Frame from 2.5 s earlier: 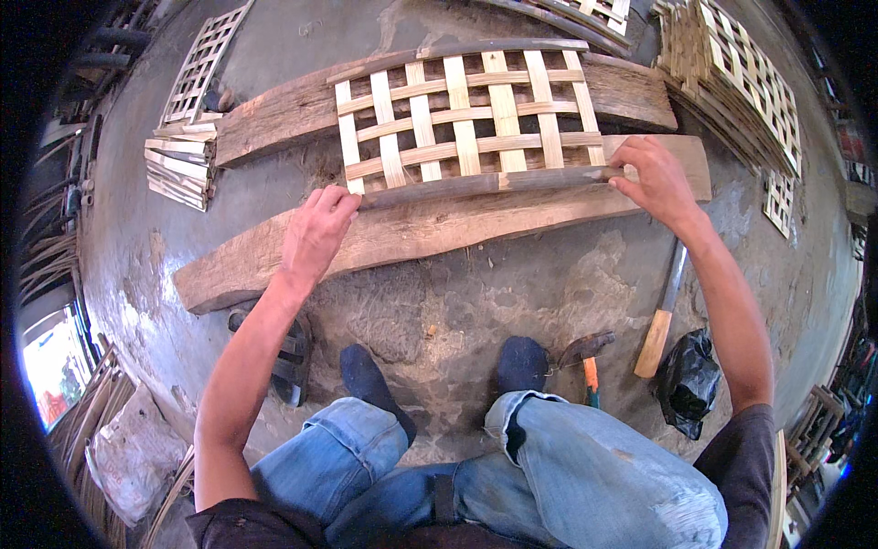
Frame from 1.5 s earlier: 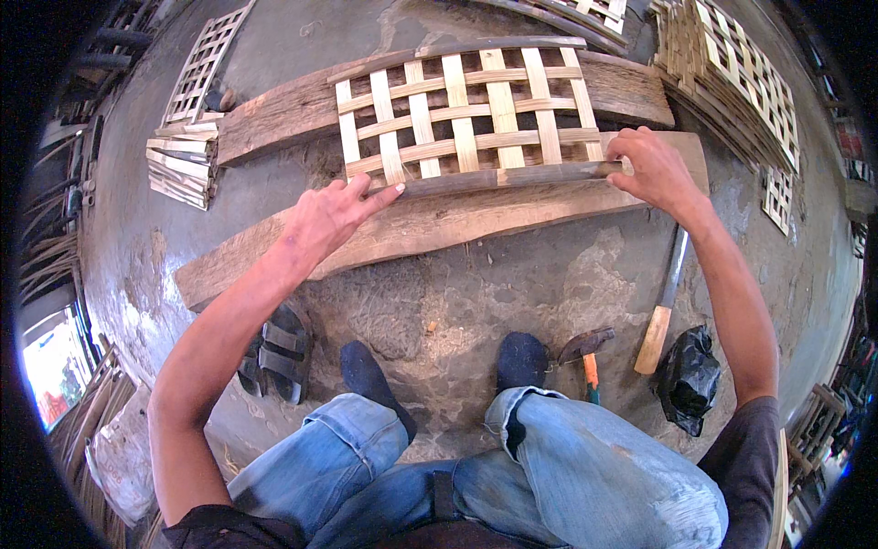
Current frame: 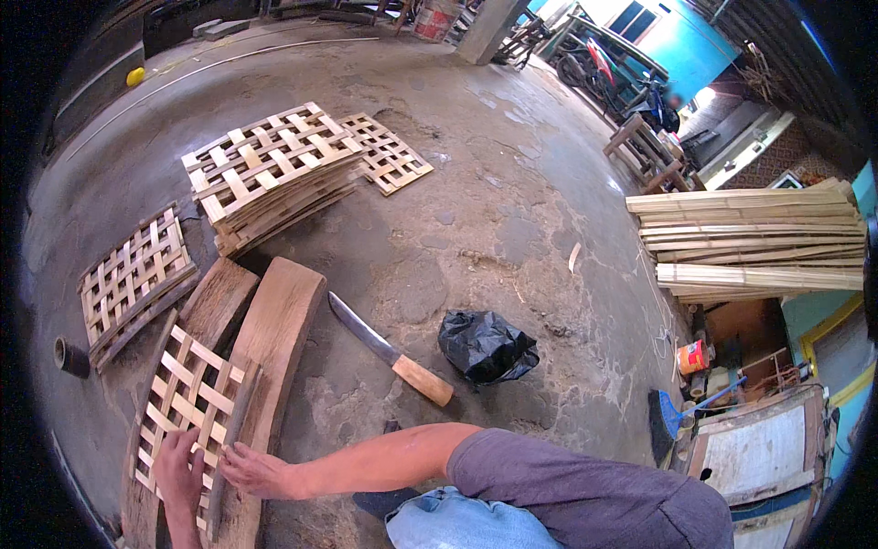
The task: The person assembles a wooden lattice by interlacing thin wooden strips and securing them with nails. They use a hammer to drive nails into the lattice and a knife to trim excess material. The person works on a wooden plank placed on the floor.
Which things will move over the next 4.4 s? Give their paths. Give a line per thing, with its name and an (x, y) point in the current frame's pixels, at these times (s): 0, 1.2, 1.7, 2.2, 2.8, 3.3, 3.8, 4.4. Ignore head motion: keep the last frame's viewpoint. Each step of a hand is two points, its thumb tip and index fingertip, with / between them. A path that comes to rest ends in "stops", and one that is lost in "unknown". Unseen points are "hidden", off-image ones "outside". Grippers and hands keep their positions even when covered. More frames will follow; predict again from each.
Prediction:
dark bamboo edge strip: (230, 439) (227, 455) (225, 461) (224, 463) (225, 462) (228, 459) (230, 449) (237, 436)
left hand: (197, 456)/(191, 434) (258, 392)/(242, 375) (256, 389)/(242, 376) (255, 387)/(240, 375) (258, 382)/(244, 373) (263, 378)/(249, 367) (219, 480)/(211, 473) (226, 477)/(217, 473)
right hand: (244, 483)/(227, 469) (260, 488)/(231, 472) (254, 484)/(228, 467) (256, 490)/(229, 472) (256, 483)/(228, 464) (256, 474)/(242, 463) (258, 470)/(231, 462) (265, 475)/(237, 463)

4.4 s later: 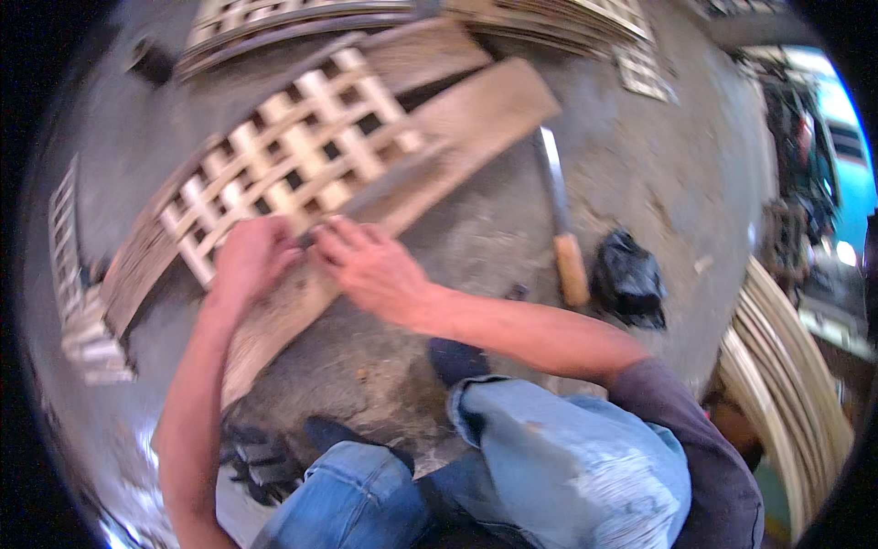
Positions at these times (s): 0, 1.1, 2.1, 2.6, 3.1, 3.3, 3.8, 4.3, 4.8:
dark bamboo edge strip: (343, 214) (321, 220) (328, 220) (336, 210) (336, 214) (329, 218) (318, 228) stops
small metal nail: hidden hidden hidden (634, 298) (577, 548) hidden hidden hidden hidden
left hand: (292, 256)/(282, 246) (283, 258)/(270, 247) (292, 254)/(281, 245) (283, 257)/(273, 246) (293, 252)/(281, 240) (299, 248)/(290, 234) (294, 258)/(276, 244) (300, 252)/(278, 239) (234, 240)/(218, 236)
right hand: (350, 276)/(325, 247) (615, 281)/(618, 265) (621, 275)/(627, 265) (639, 295)/(637, 296) (602, 538)/(589, 538) outside outside (348, 249)/(324, 235) (360, 244)/(323, 231)

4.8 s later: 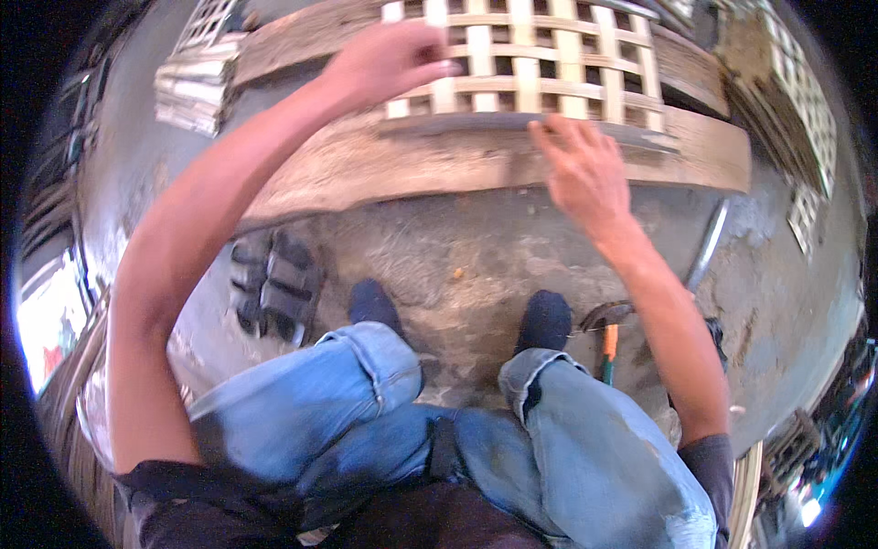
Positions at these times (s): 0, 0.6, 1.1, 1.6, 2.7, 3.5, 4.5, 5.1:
dark bamboo edge strip: (525, 124) (532, 124) (493, 119) (537, 124) (535, 127) (530, 128) (502, 128) (534, 132)
left hand: (450, 73)/(432, 61) (365, 147)/(366, 121) (350, 144)/(353, 126) (351, 145)/(354, 126) (359, 149)/(360, 124) (380, 147)/(380, 125) (379, 155)/(380, 122) (375, 148)/(372, 125)
right hand: (554, 165)/(533, 130) (531, 158)/(524, 132) (617, 157)/(624, 135) (662, 142)/(661, 137) (664, 143)/(663, 139) (684, 142)/(690, 131) (581, 152)/(562, 133) (682, 155)/(682, 151)

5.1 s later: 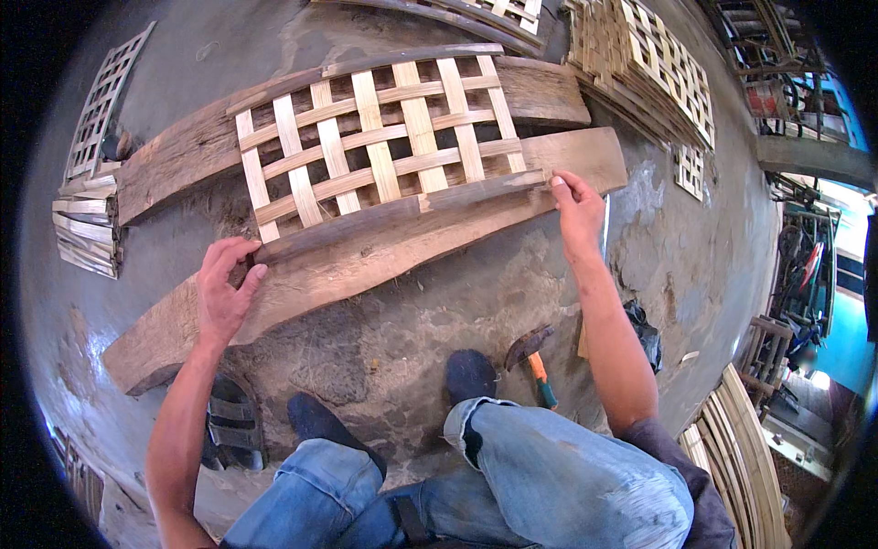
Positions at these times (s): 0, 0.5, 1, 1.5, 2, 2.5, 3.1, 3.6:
right hand: (554, 178)/(553, 173) (544, 179)/(541, 174) (552, 179)/(549, 166) (566, 178)/(563, 162) (569, 175)/(567, 161) (566, 176)/(564, 161) (556, 181)/(553, 166) (538, 181)/(536, 167)

